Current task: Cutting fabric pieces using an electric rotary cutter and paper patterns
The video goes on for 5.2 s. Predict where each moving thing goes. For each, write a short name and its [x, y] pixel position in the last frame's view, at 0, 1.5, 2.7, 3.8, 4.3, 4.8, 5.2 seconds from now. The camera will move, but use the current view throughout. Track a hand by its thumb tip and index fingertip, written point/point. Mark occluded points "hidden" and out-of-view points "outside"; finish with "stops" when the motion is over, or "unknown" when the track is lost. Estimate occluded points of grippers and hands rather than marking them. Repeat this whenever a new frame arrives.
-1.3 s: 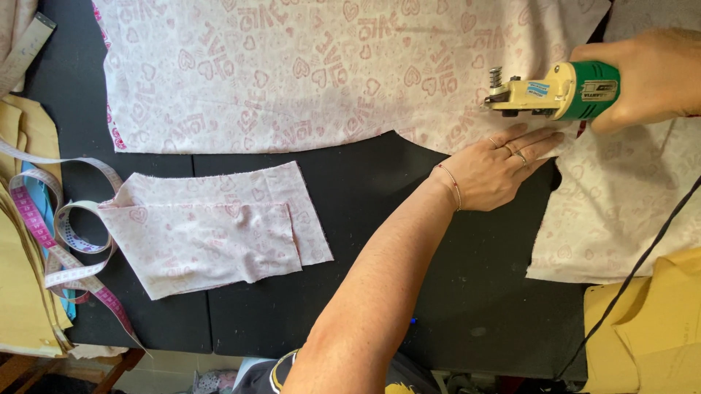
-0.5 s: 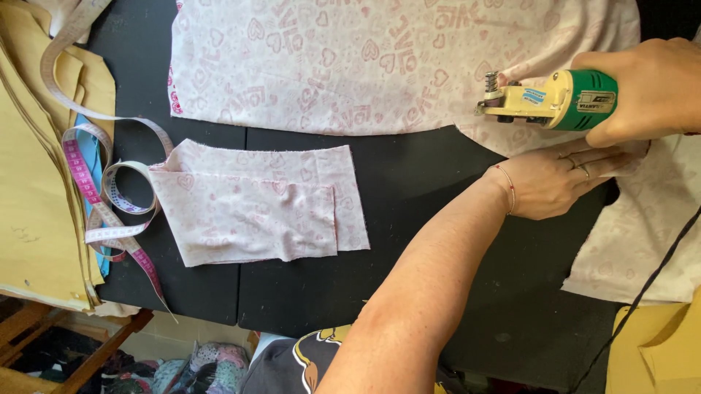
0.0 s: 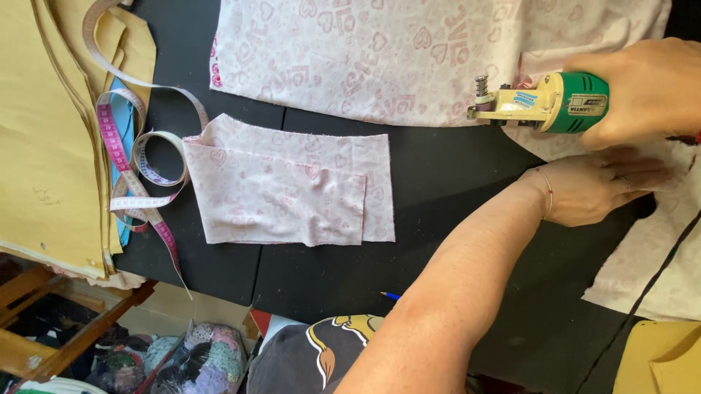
green electric rotary cutter: [567, 103] [578, 253] [549, 238] [509, 124] [469, 74] [388, 36] [316, 15]
long pink printed fabric panel: [438, 57] [453, 3] outside stops
left hand: [619, 201]/[659, 186] [489, 128]/[506, 131] [421, 127]/[431, 113] [393, 130]/[409, 122] [382, 129]/[396, 128] [389, 129]/[390, 137] [400, 133]/[406, 113]
right hand: [590, 140]/[569, 78] [554, 283]/[586, 239] [529, 266]/[556, 243] [495, 163]/[509, 122] [463, 118]/[464, 61] [391, 87]/[402, 50] [316, 62]/[328, 18]

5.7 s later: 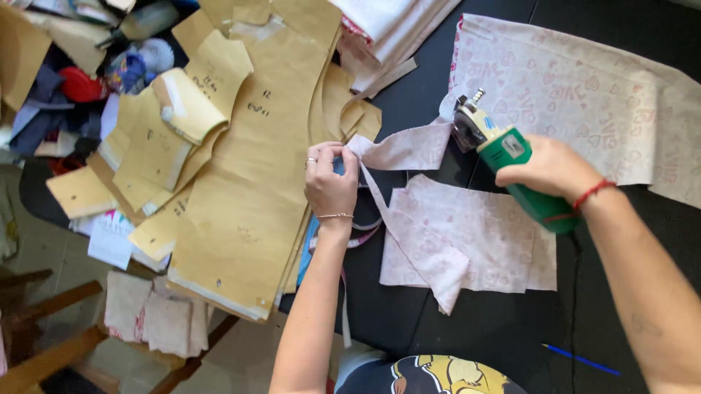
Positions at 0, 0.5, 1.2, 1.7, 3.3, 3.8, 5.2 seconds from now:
green electric rotary cutter: [509, 160] [454, 173] [458, 125] [469, 80] [591, 308] [677, 372] [699, 374]
long pink printed fabric panel: [602, 109] [602, 109] [602, 109] [602, 109] [602, 109] [602, 109] [667, 126]
second pink printed fabric panel: [471, 235] [471, 235] [471, 235] [471, 235] [471, 235] [471, 235] [415, 241]
wide pink fabric offcut: [400, 151] [423, 141] [411, 132] [398, 133] [163, 308] hidden hidden
left hand: [348, 149]/[348, 154] [409, 147]/[426, 133] [388, 134]/[398, 132] [371, 136]/[382, 137] [182, 327]/[167, 314] [390, 261]/[370, 241] [497, 96]/[475, 86]
right hand: [499, 181]/[507, 167] [420, 164]/[452, 175] [423, 112]/[453, 127] [423, 65]/[467, 90] [586, 280]/[581, 273] [641, 366]/[695, 381] [407, 272]/[412, 257]

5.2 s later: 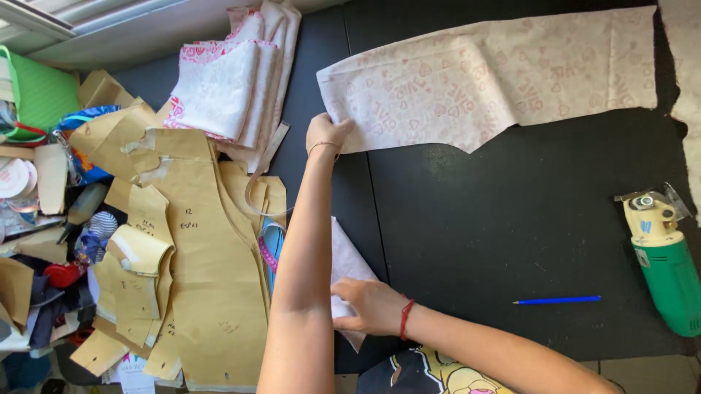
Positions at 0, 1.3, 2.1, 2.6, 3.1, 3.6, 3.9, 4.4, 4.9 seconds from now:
green electric rotary cutter: [665, 266] [665, 266] outside [423, 393] [420, 376] [427, 360] [432, 349] [421, 392] [423, 375]
long pink printed fabric panel: [487, 79] [483, 296] stops
second pink printed fabric panel: [345, 274] [329, 282] stops
left hand: [352, 122]/[337, 121] [470, 364]/[466, 372] [420, 318]/[414, 318] [409, 304]/[410, 306] [412, 310]/[408, 311] [411, 312]/[407, 310] [409, 308]/[407, 307] [404, 295]/[409, 296] [413, 303]/[406, 302]
right hand: [336, 308]/[339, 292] [686, 184]/[700, 157] outside [399, 392]/outside [400, 364]/[430, 374] [407, 349]/[436, 359] [411, 339]/[441, 351] [395, 388]/[431, 393] [400, 367]/[433, 376]

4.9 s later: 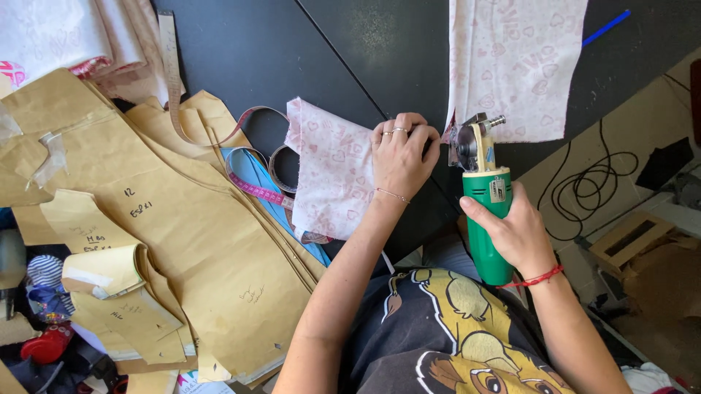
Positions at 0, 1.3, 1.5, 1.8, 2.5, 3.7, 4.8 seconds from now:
green electric rotary cutter: [486, 198] [491, 214] [482, 197] [481, 165] [479, 92] outside outside
right hand: [460, 200]/[495, 196] [463, 218]/[499, 211] [457, 199]/[491, 194] [454, 163]/[490, 164] [443, 85]/[484, 93] outside outside

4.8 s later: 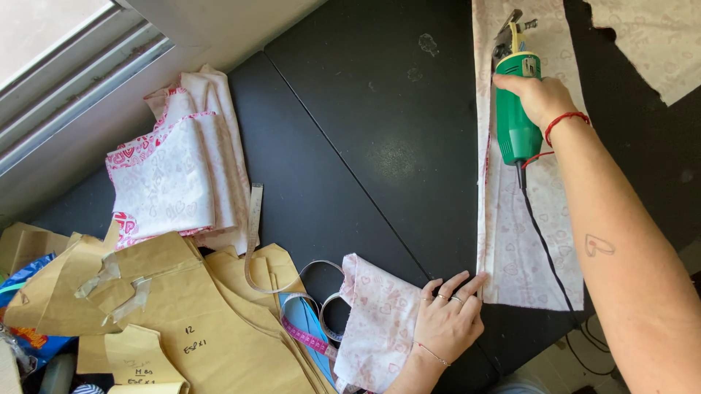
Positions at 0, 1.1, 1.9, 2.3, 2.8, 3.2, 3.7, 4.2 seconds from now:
green electric rotary cutter: [517, 88] [524, 52] [666, 197] outside [621, 258] [556, 243] [531, 184] [522, 146]
long pink printed fabric panel: [537, 153] [537, 153] [539, 135] [561, 206] [552, 176] stops
narrow pink and red fabric strip: [483, 175] [474, 151] [402, 122] [402, 122] [387, 139] [426, 188] [413, 191] [406, 190]
left hand: [474, 296]/[470, 311] [412, 273]/[411, 281] [553, 276]/[544, 270] [674, 371]/[650, 351] [453, 125]/[449, 103] [457, 144]/[441, 150] [474, 136]/[471, 131] [471, 136]/[470, 132]
right hand: [497, 79]/[511, 97] [500, 47]/[517, 57] [661, 218]/[646, 195] outside [606, 271]/[602, 253] [540, 254]/[544, 237] [516, 185]/[531, 183] [506, 144]/[521, 148]

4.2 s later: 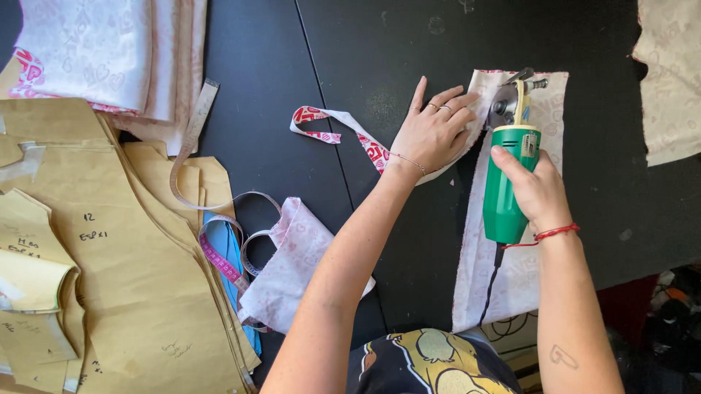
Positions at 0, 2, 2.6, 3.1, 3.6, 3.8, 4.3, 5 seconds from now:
green electric rotary cutter: [512, 156] [443, 179] [379, 237] stops
long pink printed fabric panel: [520, 192] hidden hidden [504, 213] [516, 201] [529, 219] [617, 295] [617, 295]
second pink printed fabric panel: [294, 266] [294, 266] [294, 266] [306, 271] [304, 309] [277, 350] outside [579, 262]
narrow pink and red fabric strip: [381, 156] outside hidden hidden hidden hidden hidden hidden
left hand: [469, 126]/[469, 120] outside outside [289, 348]/[285, 337] [280, 378]/[277, 325] outside unknown
right hand: [499, 149]/[509, 158] [428, 177]/[443, 185] [381, 256]/[401, 230] [514, 263]/[529, 249] [560, 267]/[577, 260] [598, 269]/[606, 260] outside/[573, 302] [609, 167]/[605, 135]

